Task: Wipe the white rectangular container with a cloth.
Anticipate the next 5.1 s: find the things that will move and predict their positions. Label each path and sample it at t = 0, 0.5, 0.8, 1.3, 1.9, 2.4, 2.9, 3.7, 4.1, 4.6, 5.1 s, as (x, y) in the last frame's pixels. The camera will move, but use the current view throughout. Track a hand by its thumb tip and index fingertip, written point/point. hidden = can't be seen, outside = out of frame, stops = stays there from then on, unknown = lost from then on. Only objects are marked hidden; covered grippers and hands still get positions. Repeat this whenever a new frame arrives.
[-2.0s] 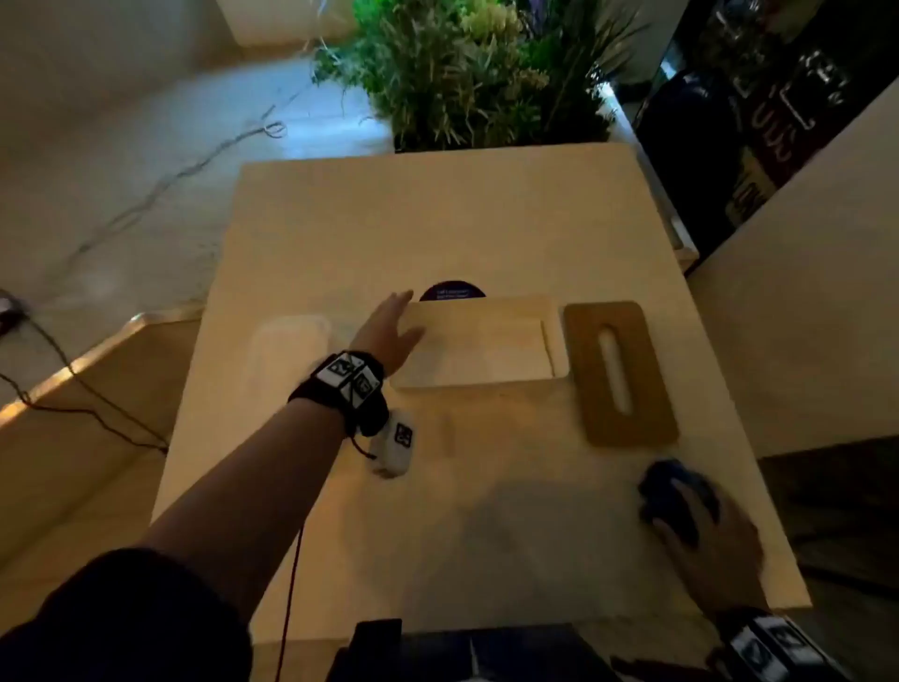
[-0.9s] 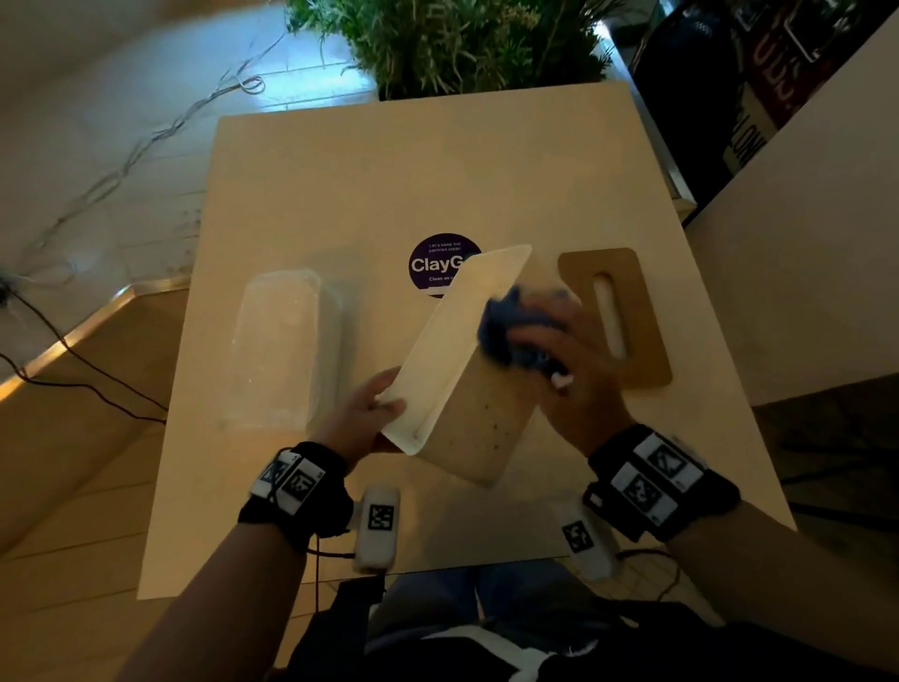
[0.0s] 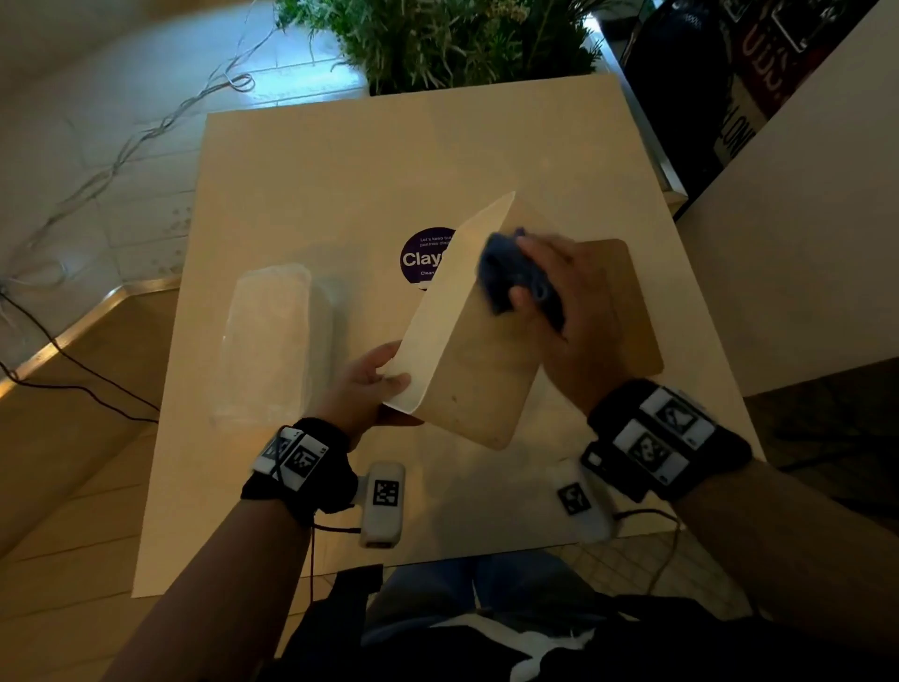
white rectangular container: (468, 330) (481, 317) (458, 297) (460, 284) (475, 282) (491, 310) (493, 349) (459, 282) (469, 295) (460, 302) (460, 311)
blue cloth: (517, 276) (532, 259) (511, 355) (508, 353) (484, 359) (487, 370) (615, 287) (589, 290) (584, 245) (593, 267) (589, 255)
left hand: (410, 376)/(420, 343) (425, 367)/(433, 337) (410, 356)/(415, 340) (415, 345)/(420, 339) (424, 358)/(429, 351) (412, 376)/(430, 364) (399, 352)/(417, 341) (377, 299)/(398, 308) (389, 326)/(411, 322) (366, 332)/(396, 327) (363, 329)/(393, 329)
right hand: (519, 287)/(525, 243) (539, 256)/(538, 227) (513, 359)/(506, 324) (499, 356)/(486, 343) (489, 342)/(474, 315) (501, 384)/(483, 334) (601, 247)/(565, 257) (553, 292)/(559, 270) (587, 262)/(590, 216) (602, 273)/(604, 228) (603, 255)/(595, 212)

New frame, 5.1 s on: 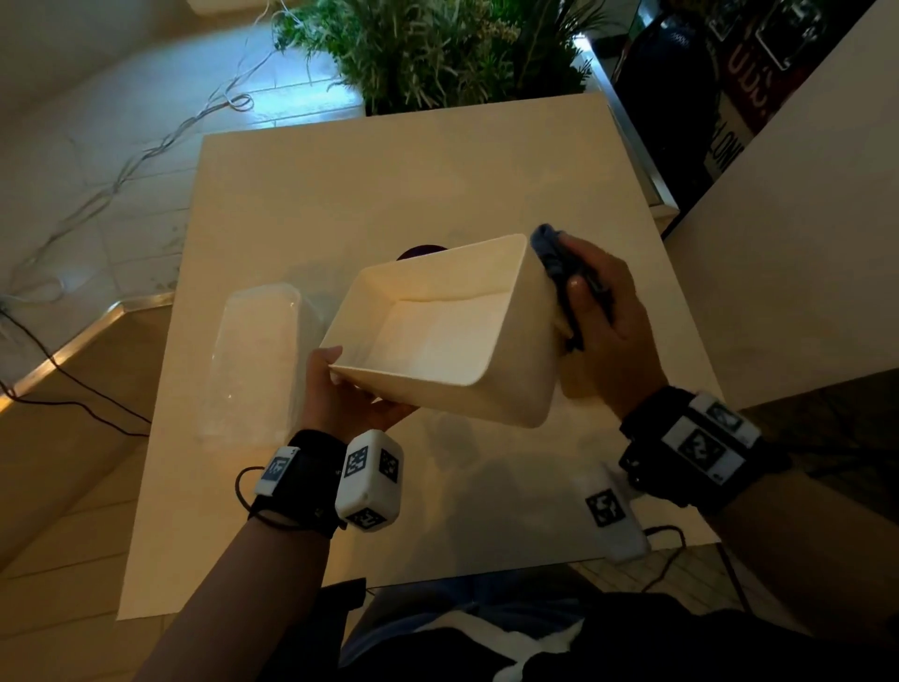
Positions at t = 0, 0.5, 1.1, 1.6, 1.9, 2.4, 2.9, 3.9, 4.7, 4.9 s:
white rectangular container: (444, 330) (452, 383) (460, 355) (469, 379) (465, 388) (411, 318) (438, 290) (448, 328) (482, 326) (451, 327)
blue cloth: (565, 277) (535, 335) (546, 344) (489, 305) (507, 260) (482, 359) (553, 317) (569, 297) (500, 363) (540, 457)
left hand: (346, 350)/(377, 349) (349, 324)/(382, 323) (445, 381)/(448, 367) (426, 407)/(427, 372) (419, 422)/(425, 380) (385, 360)/(376, 332) (446, 360)/(419, 334) (359, 364)/(396, 363) (405, 366)/(434, 361) (374, 368)/(388, 353)
right hand: (578, 278)/(570, 235) (559, 307)/(519, 296) (530, 354)/(523, 307) (505, 320)/(480, 280) (514, 254)/(489, 228) (496, 377)/(480, 325) (502, 332)/(559, 281) (578, 279)/(557, 267) (493, 374)/(481, 351) (546, 462)/(528, 438)

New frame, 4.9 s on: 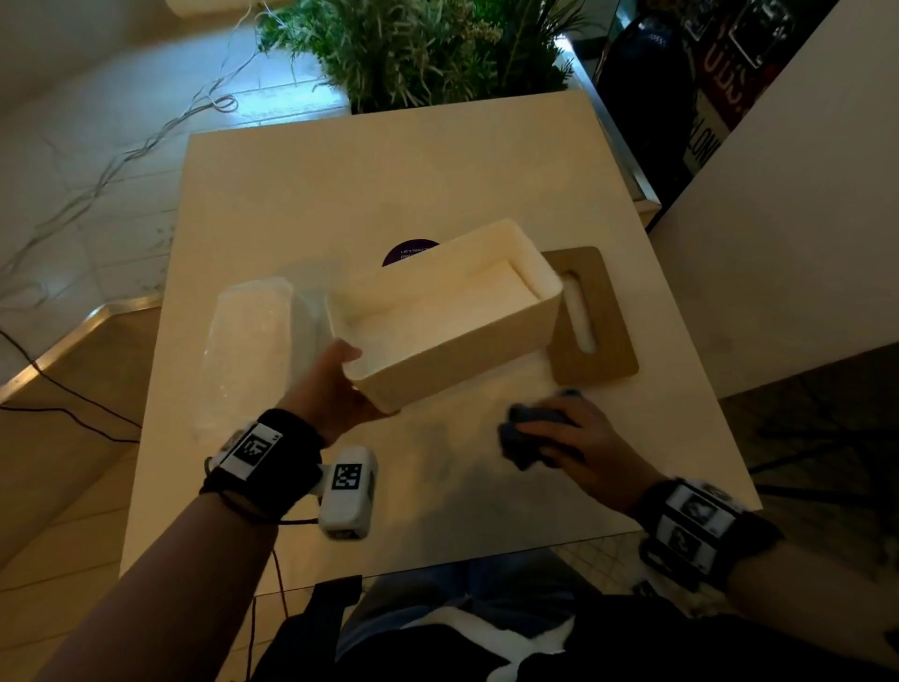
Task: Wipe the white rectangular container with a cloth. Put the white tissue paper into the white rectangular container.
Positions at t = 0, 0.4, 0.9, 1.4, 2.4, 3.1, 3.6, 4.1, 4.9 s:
white rectangular container: (444, 312) (434, 335) (450, 329) stops
blue cloth: (534, 436) (673, 448) (659, 436) (653, 437) (639, 440) stops
clear plastic wrapper: (253, 354) (253, 354) (253, 354) (253, 354) (231, 344) (169, 373) (179, 361) (154, 353) (89, 358)
left hand: (370, 354)/(382, 342) (351, 335)/(361, 330) (371, 342)/(372, 332) (195, 408)/(211, 392) (295, 371)/(292, 358) (158, 378)/(156, 385) (210, 372)/(219, 366) (208, 366)/(237, 371) (164, 357)/(161, 349)
right hand: (540, 443)/(522, 420) (675, 462)/(678, 436) (646, 446)/(656, 428) (450, 329)/(432, 322) (301, 356)/(293, 348) (283, 362)/(269, 360) (275, 361)/(293, 334) (278, 367)/(291, 335) (276, 351)/(296, 332)

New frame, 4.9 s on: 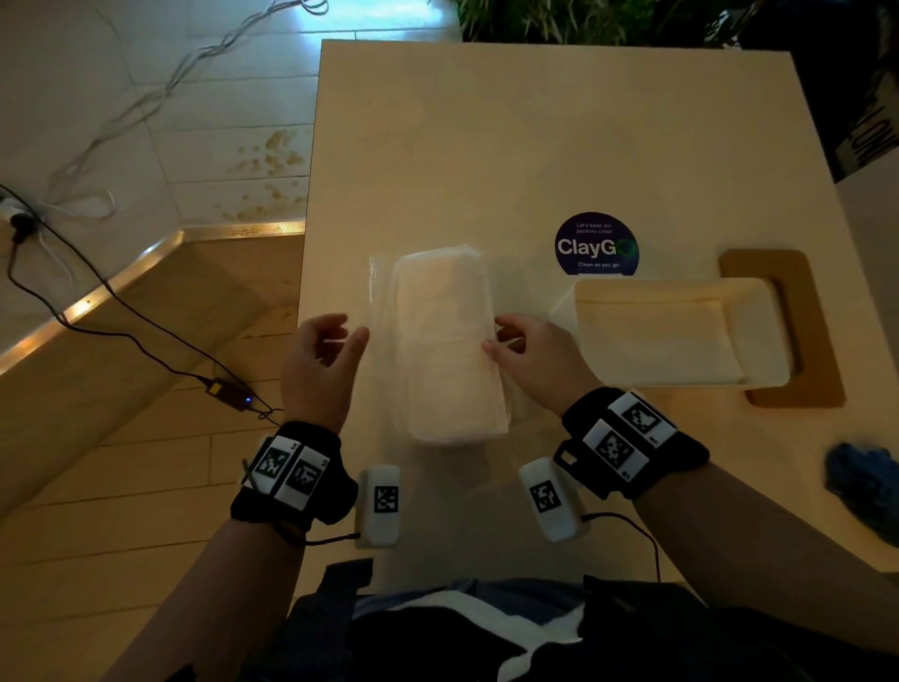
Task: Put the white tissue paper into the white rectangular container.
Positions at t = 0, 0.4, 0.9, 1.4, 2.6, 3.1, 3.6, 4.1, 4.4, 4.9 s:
white tissue paper stack: (448, 345) (448, 345) (450, 339) (435, 319) (448, 322) (439, 319) (446, 320) (448, 315) (462, 300) (623, 281)
left hand: (365, 330)/(351, 316) (397, 323)/(388, 303) (415, 327)/(399, 308) (427, 292)/(386, 271) (425, 299)/(401, 260) (430, 298)/(396, 249) (438, 329)/(444, 277) (459, 337)/(436, 272) (453, 299)/(416, 238) (526, 289)/(508, 254)
right hand: (483, 337)/(492, 314) (468, 337)/(476, 317) (457, 333)/(473, 310) (435, 325)/(439, 289) (450, 338)/(478, 264) (462, 338)/(452, 284) (457, 352)/(445, 287) (479, 344)/(457, 282) (463, 319)/(457, 272) (665, 278)/(638, 258)

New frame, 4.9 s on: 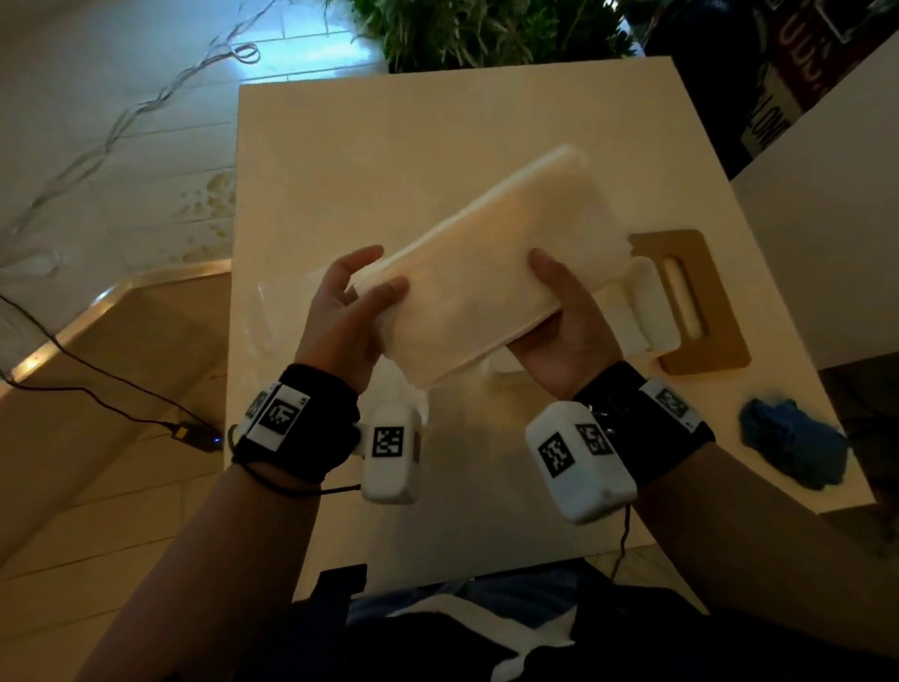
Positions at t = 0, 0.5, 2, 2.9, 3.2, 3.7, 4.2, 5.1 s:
white tissue paper stack: (492, 267) (594, 308) (567, 315) (567, 315) (567, 315) (567, 315) hidden hidden
white tissue paper stack: hidden (377, 321) (364, 341) (372, 340) (360, 328) (380, 308) (564, 302) (563, 317)
left hand: (404, 285)/(389, 256) (521, 300)/(511, 275) (336, 347)/(325, 324) (363, 346)/(327, 327) (359, 338)/(344, 318) (368, 322)/(348, 296) (490, 300)/(481, 284) (535, 352)/(543, 295)
right hand: (527, 261)/(513, 247) (659, 303)/(651, 301) (362, 363)/(364, 329) (376, 342)/(388, 313) (365, 346)/(397, 290) (374, 263)/(381, 261) (623, 287)/(640, 256) (619, 344)/(597, 282)

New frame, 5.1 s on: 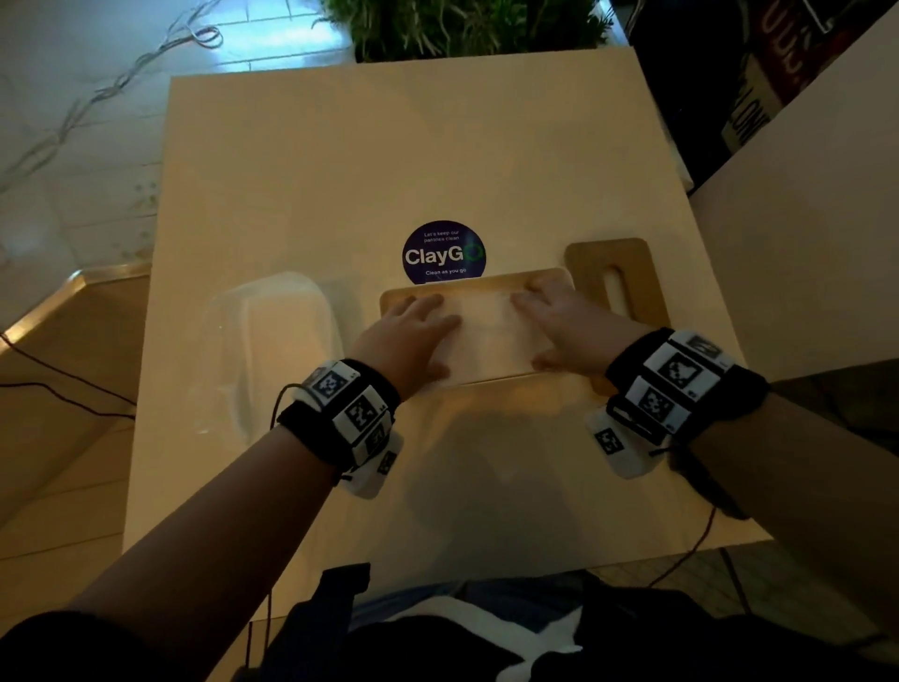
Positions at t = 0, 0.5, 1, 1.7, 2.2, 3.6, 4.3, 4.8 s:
white tissue paper stack: (291, 349) (291, 349) (284, 357) (274, 361) (305, 314) (488, 331) (497, 328) (503, 326)
left hand: (446, 371)/(458, 311) (407, 344)/(421, 304) (264, 378)/(266, 356) (252, 369)/(254, 342) (283, 348)/(285, 343) (469, 358)/(469, 307) (478, 362)/(474, 309) (488, 356)/(484, 284)
right hand: (535, 365)/(518, 298) (535, 335)/(525, 272) (293, 405)/(302, 366) (249, 357)/(314, 317) (305, 276)/(308, 276) (533, 362)/(519, 304) (551, 280)/(552, 280) (559, 281)/(562, 275)

